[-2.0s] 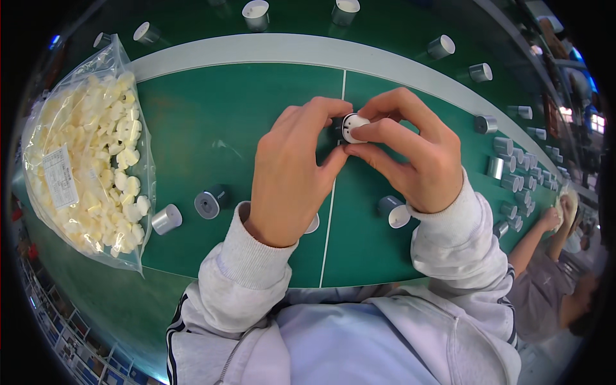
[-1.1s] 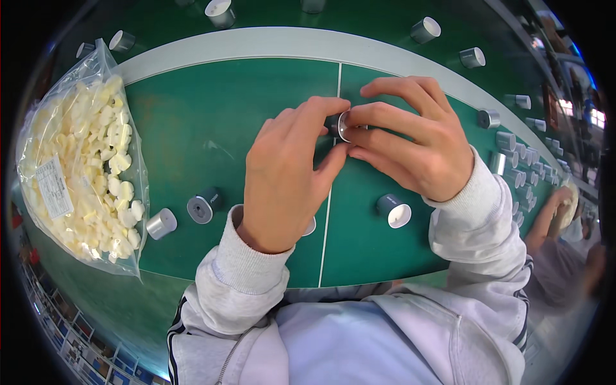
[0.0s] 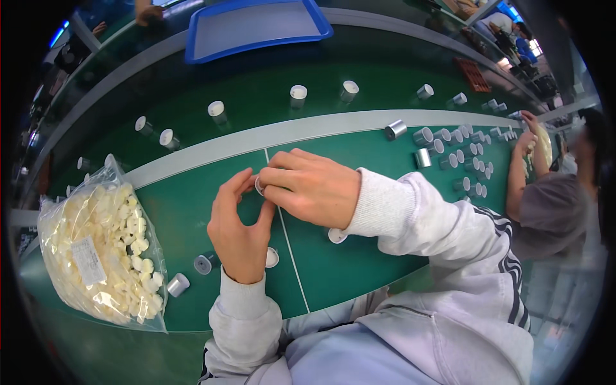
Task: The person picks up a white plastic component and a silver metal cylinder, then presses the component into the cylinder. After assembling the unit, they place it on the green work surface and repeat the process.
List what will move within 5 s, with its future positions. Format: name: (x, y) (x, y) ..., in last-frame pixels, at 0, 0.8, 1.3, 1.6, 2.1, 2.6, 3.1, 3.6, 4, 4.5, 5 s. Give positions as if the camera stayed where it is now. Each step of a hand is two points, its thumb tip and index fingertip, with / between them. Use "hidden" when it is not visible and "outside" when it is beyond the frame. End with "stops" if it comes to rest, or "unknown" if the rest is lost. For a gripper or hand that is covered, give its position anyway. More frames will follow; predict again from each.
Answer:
silver metal cylinder: (262, 185) (268, 73) (215, 97) stops
white plastic disc: (261, 184) (231, 128) (214, 92) stops
silver cylinder with white insert: (270, 257) (270, 257) (270, 257) (270, 257) (270, 257) (270, 257) (270, 257) (270, 256) (268, 264) (281, 254) (317, 76)
silver cylinder with white insert: (337, 234) (337, 234) (337, 234) (337, 234) (337, 234) (337, 234) (337, 234) (337, 234) (336, 234) (344, 233) (353, 84)
silver metal cylinder: (396, 129) (396, 129) (396, 129) (396, 129) (396, 129) (396, 129) (396, 129) (396, 129) (396, 129) (396, 129) (386, 149)
clear bag of white plastic parts: (101, 250) (101, 250) (94, 254) (100, 261) (98, 262) (96, 250) stops
heap of white plastic discs: hidden hidden hidden (140, 240) (164, 233) (183, 228) (197, 210) stops
left hand: (268, 198)/(249, 172) (142, 272)/(128, 268) (141, 279)/(110, 271) (147, 260)/(115, 265) (159, 245)/(126, 245) (184, 245)/(151, 232) (204, 268)/(187, 256) (278, 268)/(272, 259) (272, 273)/(270, 264) (285, 258)/(288, 244) (313, 85)/(316, 61)
right hand: (286, 200)/(271, 191) (283, 65)/(279, 60) (130, 267)/(107, 258) (135, 268)/(112, 251) (153, 257)/(131, 235) (182, 240)/(162, 218) (220, 220)/(190, 213) (356, 245)/(363, 229) (334, 246)/(340, 232) (342, 240)/(347, 229) (345, 94)/(343, 78)

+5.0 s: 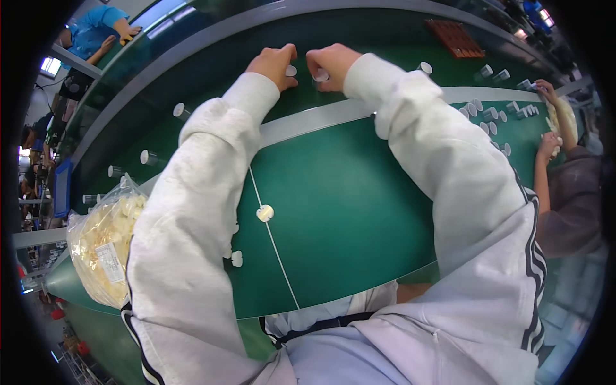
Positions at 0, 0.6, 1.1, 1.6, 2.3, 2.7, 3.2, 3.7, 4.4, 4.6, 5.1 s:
silver cylinder with white insert: (290, 72) (265, 84) stops
silver cylinder with white insert: (321, 74) (303, 81) stops
silver metal cylinder: (357, 141) (328, 179) (262, 199) (248, 200) (301, 217) (298, 219) (298, 219) (300, 215) (318, 77) (289, 90) (289, 90)
white plastic disc: (246, 143) (246, 143) (246, 143) (280, 145) (293, 176) (295, 219) (296, 218) (303, 215) (317, 75) (288, 87) (288, 87)
silver metal cylinder: (412, 122) (412, 122) (412, 122) (412, 122) (412, 122) (412, 122) (412, 122) (412, 122) (396, 130) (391, 132) (380, 138)
left hand: (288, 82)/(287, 57) (300, 219)/(280, 177) (275, 218)/(258, 182) (274, 214)/(254, 186) (314, 229)/(301, 204) (312, 230)/(302, 203) (312, 232)/(303, 204) (311, 231)/(305, 202) (284, 221)/(273, 205) (279, 227)/(270, 211) (301, 231)/(292, 209)
right hand: (319, 85)/(314, 69) (344, 187)/(333, 164) (286, 208)/(274, 178) (289, 154)/(277, 144) (318, 183)/(306, 177) (325, 226)/(311, 218) (330, 231)/(313, 218) (335, 234)/(319, 218) (329, 81)/(331, 74) (343, 88)/(337, 68) (387, 154)/(377, 132)

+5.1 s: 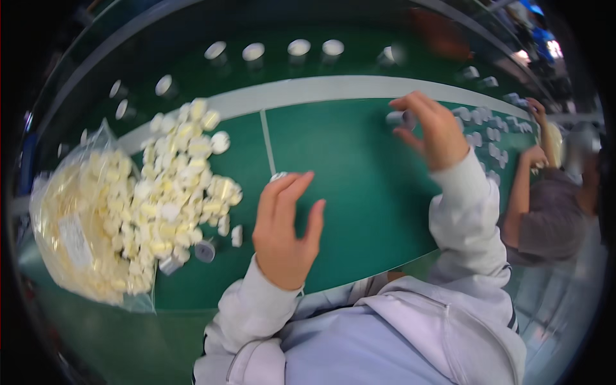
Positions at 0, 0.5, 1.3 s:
silver metal cylinder: (400, 119) (278, 223) (306, 202)
white plastic disc: (279, 176) (279, 176) (344, 178)
left hand: (311, 203)/(308, 177) (291, 231)/(270, 205) (312, 209)/(301, 185)
right hand: (400, 137)/(396, 114) (301, 199)/(290, 170) (357, 182)/(361, 159)

